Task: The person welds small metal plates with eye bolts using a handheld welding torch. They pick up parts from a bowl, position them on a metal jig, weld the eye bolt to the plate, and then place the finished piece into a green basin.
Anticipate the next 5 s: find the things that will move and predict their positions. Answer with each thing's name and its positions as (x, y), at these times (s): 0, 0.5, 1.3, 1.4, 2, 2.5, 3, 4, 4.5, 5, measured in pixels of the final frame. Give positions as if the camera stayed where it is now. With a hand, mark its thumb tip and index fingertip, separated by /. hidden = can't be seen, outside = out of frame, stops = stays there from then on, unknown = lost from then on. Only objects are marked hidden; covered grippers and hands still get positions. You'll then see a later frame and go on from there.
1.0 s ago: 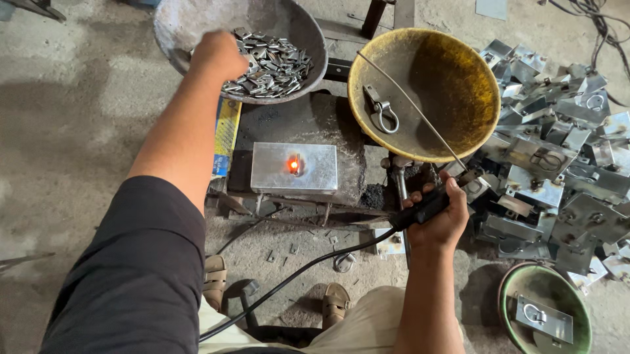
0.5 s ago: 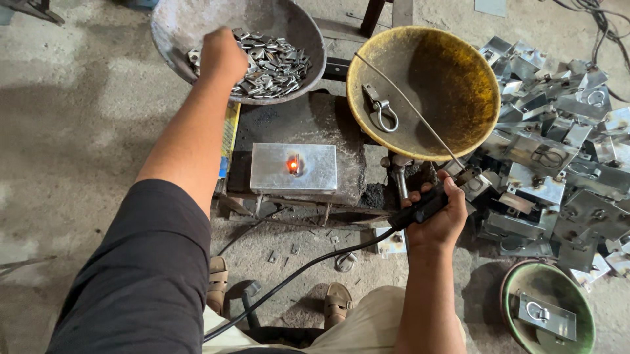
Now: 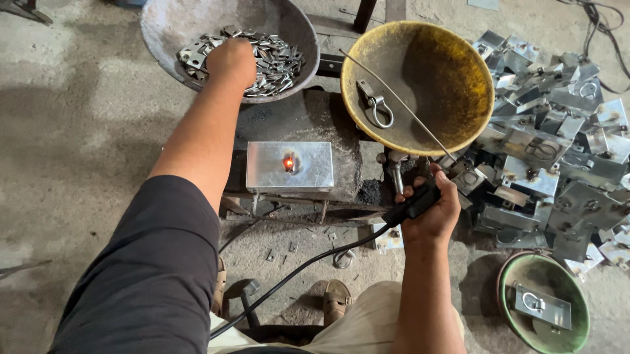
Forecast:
black welding electrode holder with rod and cable: (425, 195) (425, 190) (423, 207) (384, 220) (261, 232) (255, 235) (255, 236) (369, 221) (356, 235) (353, 233)
small metal tab with a hole: hidden (244, 43) (245, 168) (241, 171) (227, 155) (226, 146) (227, 142) (262, 142) (272, 142) (272, 143)
left hand: (242, 65)/(242, 60) (236, 28)/(240, 40) (246, 169)/(247, 163) (241, 171)/(243, 166) (226, 154)/(223, 156) (230, 154)/(225, 153) (225, 152)/(226, 149) (255, 157)/(259, 155) (270, 151)/(272, 158) (272, 151)/(272, 157)
right hand: (441, 178)/(432, 167) (440, 173)/(431, 161) (379, 208)/(414, 190) (336, 229)/(382, 206) (245, 263)/(267, 216) (241, 262)/(261, 214) (239, 263)/(263, 213) (322, 222)/(363, 204) (326, 243)/(349, 224) (321, 241)/(345, 224)

